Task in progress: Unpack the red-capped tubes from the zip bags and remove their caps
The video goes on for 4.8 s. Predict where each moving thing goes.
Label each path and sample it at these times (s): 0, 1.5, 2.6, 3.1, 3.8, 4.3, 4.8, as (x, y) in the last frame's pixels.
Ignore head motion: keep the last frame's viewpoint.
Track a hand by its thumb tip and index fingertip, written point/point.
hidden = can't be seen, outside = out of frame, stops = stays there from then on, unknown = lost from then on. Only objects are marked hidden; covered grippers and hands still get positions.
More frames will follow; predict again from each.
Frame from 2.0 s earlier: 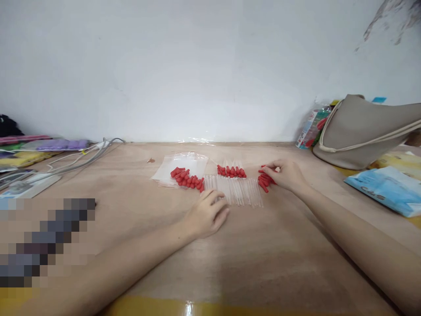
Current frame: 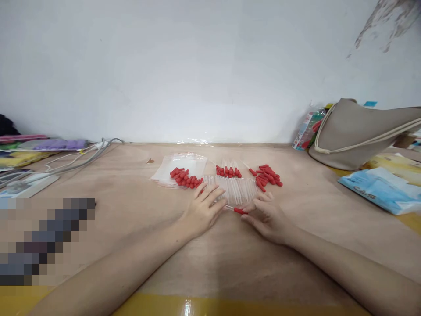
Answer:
clear plastic tube: (228, 207) (226, 183) hidden hidden hidden hidden hidden
red tube cap: (239, 211) (273, 167) (277, 162) hidden hidden hidden hidden
clear plastic tube: (245, 165) (245, 165) (245, 165) (246, 163) (229, 208) (229, 213) (229, 216)
red tube cap: (253, 172) (253, 172) (253, 172) (247, 186) (237, 211) (236, 217) (239, 219)
left hand: (222, 205)/(228, 199) (217, 191)/(226, 183) (221, 215)/(225, 214) (223, 215)/(226, 215) (227, 214)/(232, 208) (226, 216)/(230, 216) (224, 219)/(228, 220)
right hand: (246, 214)/(246, 212) (273, 171)/(269, 164) (268, 160)/(268, 162) (250, 167)/(254, 170) (238, 212)/(233, 208) (237, 218)/(233, 213) (244, 222)/(235, 217)

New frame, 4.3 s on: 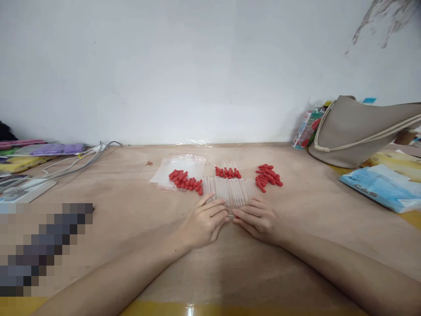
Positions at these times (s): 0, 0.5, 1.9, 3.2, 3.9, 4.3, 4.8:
clear plastic tube: (229, 216) (229, 220) (243, 185) hidden hidden hidden hidden
red tube cap: (236, 219) (239, 221) (274, 163) hidden hidden hidden hidden
clear plastic tube: hidden hidden hidden (230, 164) (224, 208) (224, 214) (219, 203)
red tube cap: hidden hidden hidden (239, 171) (236, 197) (234, 216) (244, 205)
left hand: (226, 219)/(230, 218) (224, 222)/(228, 222) (250, 198)/(249, 198) (216, 209)/(222, 197) (220, 210)/(224, 206) (219, 216)/(225, 214) (210, 207)/(217, 203)
right hand: (238, 220)/(233, 215) (244, 224)/(235, 219) (271, 162)/(272, 164) (244, 174)/(243, 176) (232, 210)/(228, 205) (236, 215)/(230, 213) (247, 206)/(241, 204)

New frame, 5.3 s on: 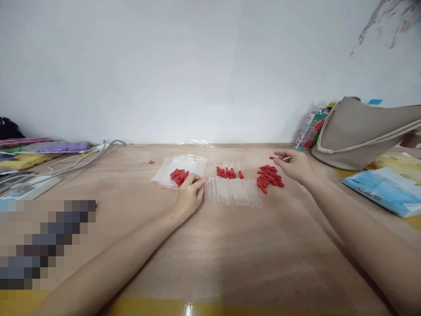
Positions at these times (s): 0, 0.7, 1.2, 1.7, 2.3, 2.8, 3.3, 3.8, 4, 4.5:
clear plastic tube: (239, 167) (239, 167) (237, 168) (232, 168) (223, 206) (223, 210) (209, 193) (211, 184) (218, 186) hidden
red tube cap: (241, 175) (241, 175) (240, 176) (244, 173) (231, 206) (233, 211) (255, 195) (275, 165) (279, 165) (275, 169)
left hand: (204, 183)/(210, 179) (215, 206)/(216, 196) (209, 205)/(213, 201) (211, 205)/(216, 192) (221, 208)/(224, 205) (220, 211)/(223, 209) (202, 198)/(207, 195) (208, 187)/(213, 187) (215, 192)/(220, 188) (215, 204)/(216, 188)
right hand: (274, 160)/(273, 156) (272, 162)/(273, 165) (240, 173)/(246, 176) (243, 174)/(242, 167) (231, 209)/(226, 201) (234, 214)/(225, 208) (255, 198)/(248, 191) (276, 169)/(277, 163) (276, 169)/(274, 165) (274, 171)/(274, 170)

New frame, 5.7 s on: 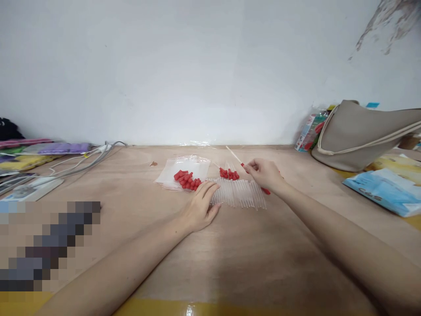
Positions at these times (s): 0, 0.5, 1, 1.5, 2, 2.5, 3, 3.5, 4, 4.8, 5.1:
clear plastic tube: (234, 155) (229, 202) (229, 206) (230, 209) (231, 211) (218, 180) (252, 186) hidden hidden hidden hidden
red tube cap: (245, 167) (239, 202) (240, 205) (240, 209) (240, 213) (265, 171) (267, 174) hidden hidden hidden hidden
clear plastic tube: hidden hidden hidden hidden hidden hidden hidden hidden (238, 167) (243, 171) (233, 208)
red tube cap: hidden hidden hidden hidden hidden hidden hidden hidden hidden (259, 177) (242, 208)
left hand: (218, 204)/(222, 186) (226, 206)/(231, 195) (227, 207)/(231, 204) (227, 211)/(232, 210) (223, 212)/(229, 210) (217, 190)/(225, 181) (253, 197)/(255, 200) (238, 212)/(240, 203) (219, 210)/(222, 206) (219, 207)/(223, 192) (226, 210)/(230, 205)
right hand: (246, 167)/(247, 171) (245, 200)/(239, 199) (236, 206)/(232, 202) (239, 213)/(232, 208) (245, 214)/(237, 210) (267, 174)/(261, 170) (267, 175)/(267, 177) (267, 173)/(265, 176) (243, 170)/(244, 174) (248, 177)/(249, 179) (250, 209)/(240, 205)

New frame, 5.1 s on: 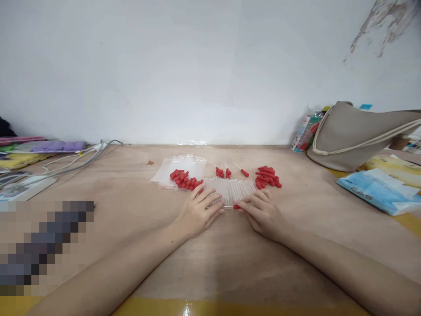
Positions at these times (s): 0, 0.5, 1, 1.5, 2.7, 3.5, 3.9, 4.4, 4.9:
clear plastic tube: (228, 207) (224, 212) (224, 215) (214, 187) hidden hidden hidden hidden hidden
red tube cap: (237, 207) (235, 211) (233, 216) (258, 174) (281, 165) hidden hidden hidden hidden
clear plastic tube: (237, 166) (237, 166) (237, 166) (237, 166) (237, 166) (237, 162) (237, 195) (230, 206) (234, 212)
red tube cap: (245, 173) (245, 173) (245, 173) (245, 173) (245, 173) (245, 165) (249, 198) (238, 207) (241, 214)
left hand: (220, 209)/(225, 203) (224, 213)/(226, 212) (215, 215)/(219, 214) (213, 196)/(223, 187) (271, 207)/(266, 189) (229, 216)/(234, 208) (232, 213)/(236, 194) (229, 210)/(232, 205) (229, 216)/(232, 216)
right hand: (245, 208)/(235, 204) (232, 215)/(228, 211) (238, 217)/(232, 215) (256, 176)/(257, 172) (268, 164)/(271, 169) (245, 166)/(247, 168) (251, 200)/(245, 191) (240, 210)/(234, 206) (246, 218)/(237, 214)

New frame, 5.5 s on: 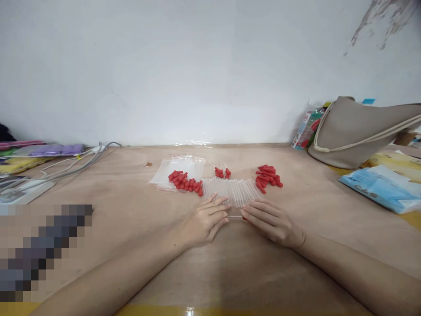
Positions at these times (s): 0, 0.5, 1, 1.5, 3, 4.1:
clear plastic tube: (234, 217) (227, 180) (258, 184) hidden hidden hidden
red tube cap: (245, 218) (261, 169) (269, 163) (263, 172) hidden hidden
clear plastic tube: hidden hidden hidden hidden (223, 164) (226, 213)
red tube cap: hidden hidden hidden hidden (232, 172) (233, 215)
left hand: (226, 220)/(230, 218) (227, 188)/(234, 181) (257, 191)/(260, 190) (259, 211)/(256, 201) (219, 216)/(223, 215) (225, 215)/(226, 215)
right hand: (254, 223)/(241, 218) (266, 172)/(262, 170) (270, 166)/(270, 164) (263, 173)/(263, 176) (229, 167)/(233, 173) (235, 215)/(232, 211)

